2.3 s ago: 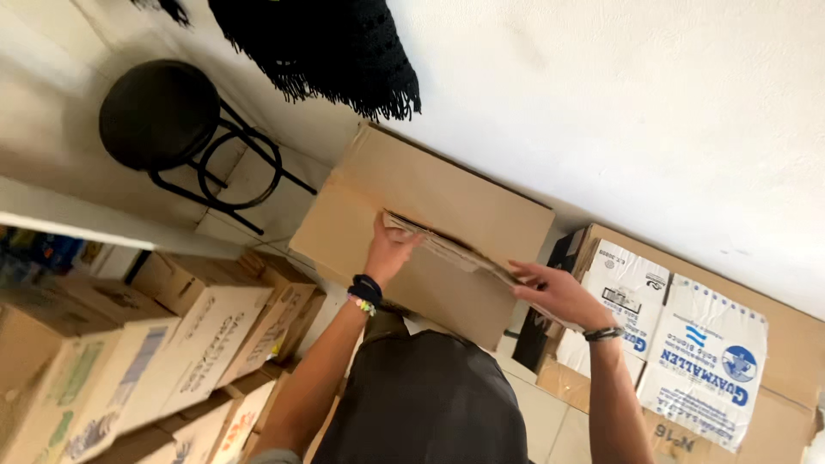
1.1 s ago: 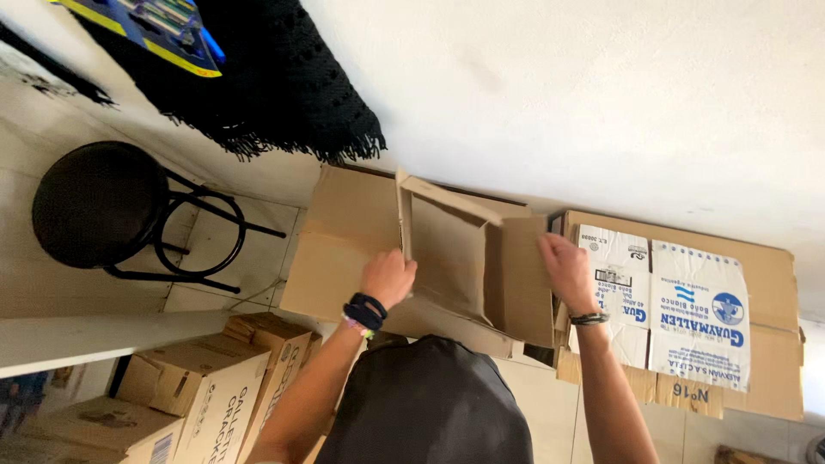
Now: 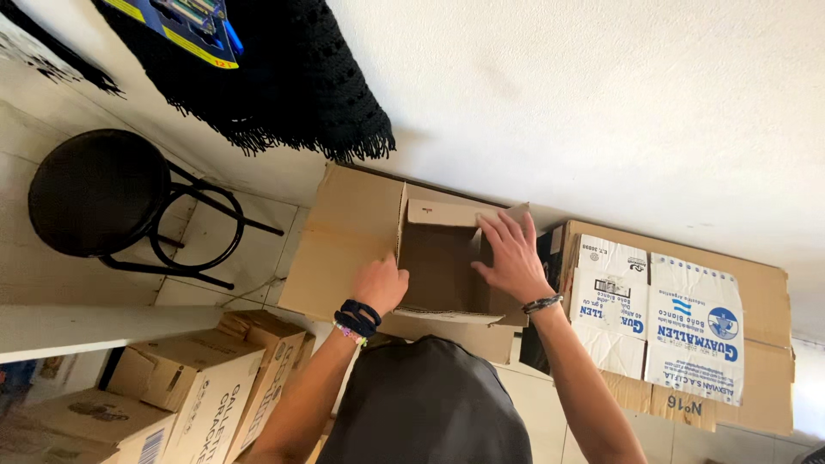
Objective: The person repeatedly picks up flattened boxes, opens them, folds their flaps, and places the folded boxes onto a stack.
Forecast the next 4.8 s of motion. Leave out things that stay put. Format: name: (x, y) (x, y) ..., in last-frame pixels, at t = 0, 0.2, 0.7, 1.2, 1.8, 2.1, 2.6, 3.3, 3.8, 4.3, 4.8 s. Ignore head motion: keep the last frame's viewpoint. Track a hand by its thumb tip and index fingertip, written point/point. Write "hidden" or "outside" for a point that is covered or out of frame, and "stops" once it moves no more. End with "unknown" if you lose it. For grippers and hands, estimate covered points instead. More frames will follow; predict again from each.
small brown cardboard box with red Triple logo: (454, 255) (456, 257) (459, 258) (457, 261) (455, 264) (458, 259) (462, 263) (452, 267) (452, 269) (455, 268) (438, 266)
left hand: (399, 274)/(390, 268) (404, 273)/(394, 259) (407, 276)/(399, 237) (407, 274)/(396, 238) (406, 275)/(396, 238) (410, 280)/(397, 244) (420, 272)/(414, 226) (426, 289)/(420, 255) (428, 279)/(420, 250) (440, 339)/(419, 273) (410, 265)/(389, 244)
right hand: (473, 268)/(478, 216) (473, 264)/(477, 249) (447, 263)/(466, 202) (445, 283)/(464, 231) (445, 307)/(447, 275) (442, 260)/(459, 203) (461, 300)/(466, 222) (471, 308)/(463, 275) (458, 261)/(452, 235) (469, 220)/(466, 218) (427, 234)/(434, 208)

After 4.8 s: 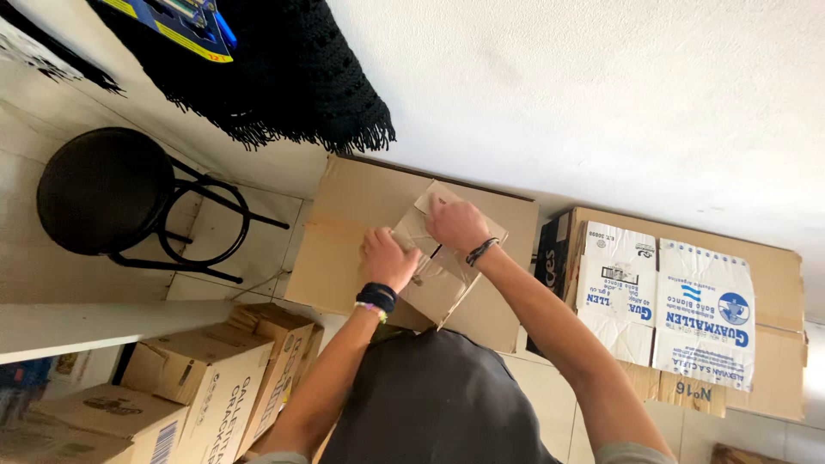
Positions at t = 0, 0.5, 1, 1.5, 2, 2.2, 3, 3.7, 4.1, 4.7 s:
small brown cardboard box with red Triple logo: (441, 255) (434, 258) (432, 260) (441, 259) (447, 252) (451, 273) (463, 289) (464, 285) (457, 281) (452, 239)
left hand: (412, 254)/(390, 234) (443, 228)/(417, 209) (427, 215)/(405, 215) (415, 235)/(392, 241) (460, 292)/(455, 300) (475, 327)/(475, 341) (469, 260)/(467, 236) (475, 258)/(474, 236) (403, 223)/(394, 231) (417, 266)/(403, 254)
right hand: (429, 223)/(436, 196) (453, 212)/(458, 201) (440, 258)/(440, 255) (440, 298)/(479, 282) (464, 236)/(487, 213) (453, 252)/(466, 226) (496, 261)/(492, 238) (508, 284)/(510, 263) (519, 253)/(515, 259) (477, 283)/(493, 269)

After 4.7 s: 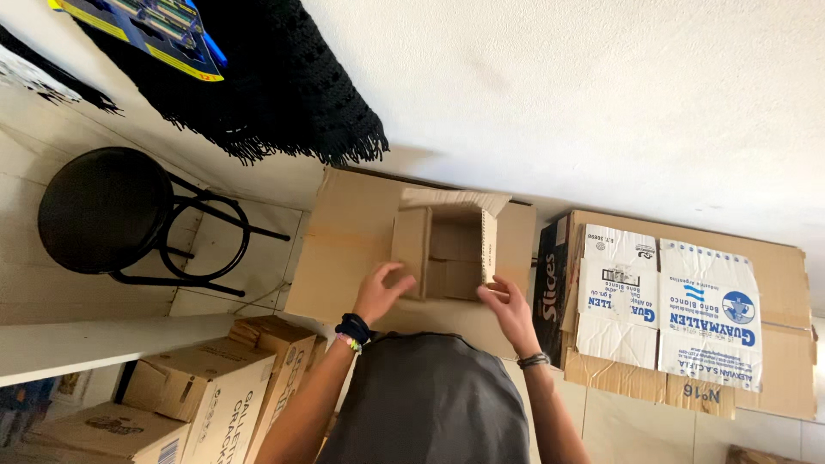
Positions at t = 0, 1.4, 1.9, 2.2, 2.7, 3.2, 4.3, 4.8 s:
small brown cardboard box with red Triple logo: (451, 247) (444, 251) (436, 273) (439, 280) (444, 286) (455, 287) (444, 283) (446, 264)
left hand: (417, 276)/(403, 263) (381, 262)/(390, 248) (390, 274)/(381, 230) (380, 263)/(373, 239) (398, 269)/(401, 236) (446, 303)/(435, 271) (463, 244)/(459, 239) (426, 267)/(415, 234)
right hand: (477, 291)/(493, 276) (492, 278)/(499, 217) (481, 282)/(460, 236) (487, 282)/(468, 263) (479, 303)/(494, 271) (491, 274)/(528, 259) (444, 318)/(468, 269) (473, 267)/(496, 235)

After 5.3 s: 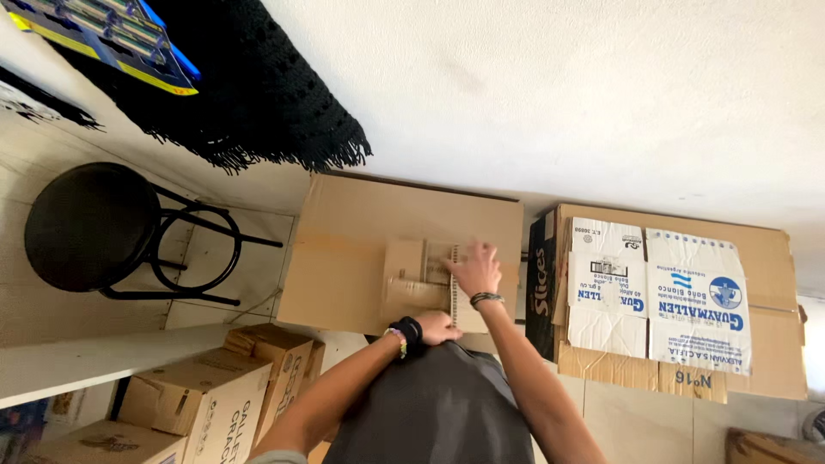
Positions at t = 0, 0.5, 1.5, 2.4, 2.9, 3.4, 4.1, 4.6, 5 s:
small brown cardboard box with red Triple logo: (436, 281) (438, 290) (430, 284) (401, 251) (331, 341) outside outside outside outside
left hand: (465, 336)/(447, 337) (451, 290)/(450, 248) (384, 262)/(360, 263) (332, 248)/(336, 251) (278, 425)/(278, 404) outside outside outside outside
right hand: (437, 257)/(474, 244) (460, 258)/(471, 249) (476, 287)/(488, 260) (437, 241)/(439, 230) (365, 305)/(369, 282) outside outside outside outside

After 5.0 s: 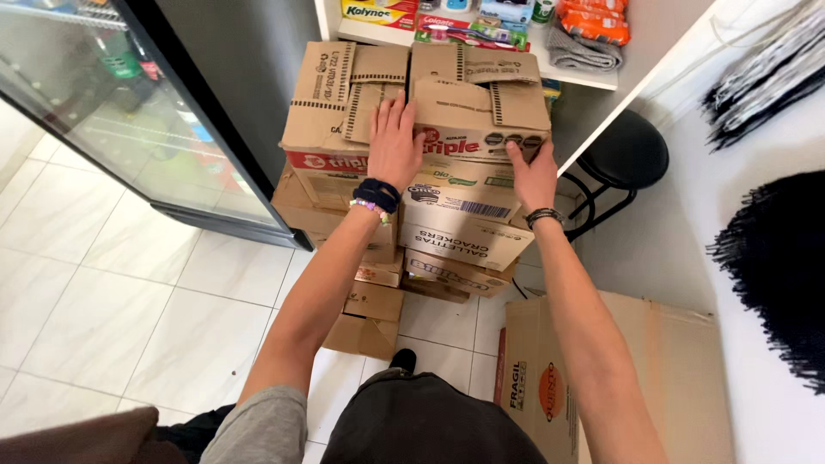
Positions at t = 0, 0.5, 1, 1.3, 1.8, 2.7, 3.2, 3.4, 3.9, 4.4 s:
small brown cardboard box with red Triple logo: (477, 103) (474, 120) hidden hidden hidden hidden hidden hidden hidden hidden
left hand: (421, 132)/(414, 100) (558, 257)/(565, 230) outside outside outside outside/(678, 449) outside/(752, 456) outside/(750, 451) (687, 384)/(677, 378) (694, 378)/(689, 369)
right hand: (508, 135)/(546, 133) (596, 292)/(623, 295) outside outside outside outside outside outside outside outside

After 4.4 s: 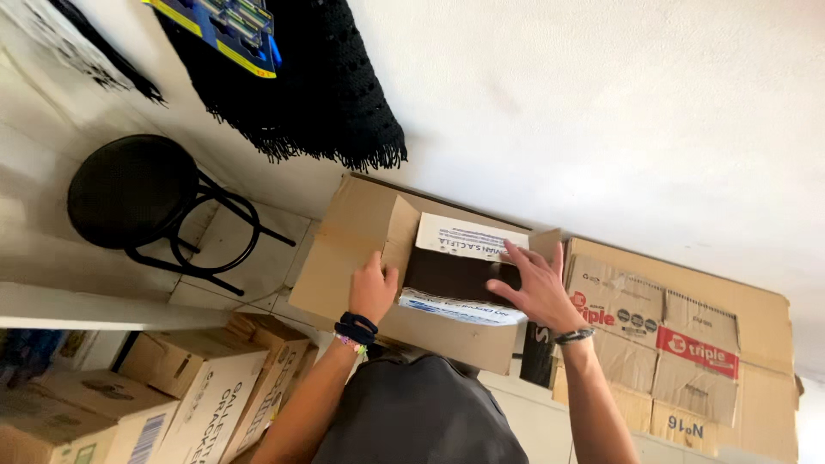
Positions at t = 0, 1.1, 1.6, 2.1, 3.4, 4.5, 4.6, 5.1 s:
white and blue Guaymallen cardboard box: (464, 268) (485, 290) (467, 290) (444, 288) (464, 289) (456, 291) (454, 295) (470, 251)
left hand: (385, 266)/(380, 256) (496, 322)/(470, 273) (499, 247)/(484, 231) (494, 248)/(484, 235) (498, 325)/(499, 324) (498, 289)/(500, 263) (492, 269)/(500, 254) (409, 206)/(423, 211)
right hand: (482, 285)/(503, 243) (512, 272)/(535, 236) (551, 283)/(552, 257) (491, 307)/(508, 279) (490, 289)/(516, 263) (507, 307)/(525, 302) (530, 312)/(527, 305) (574, 279)/(536, 264)

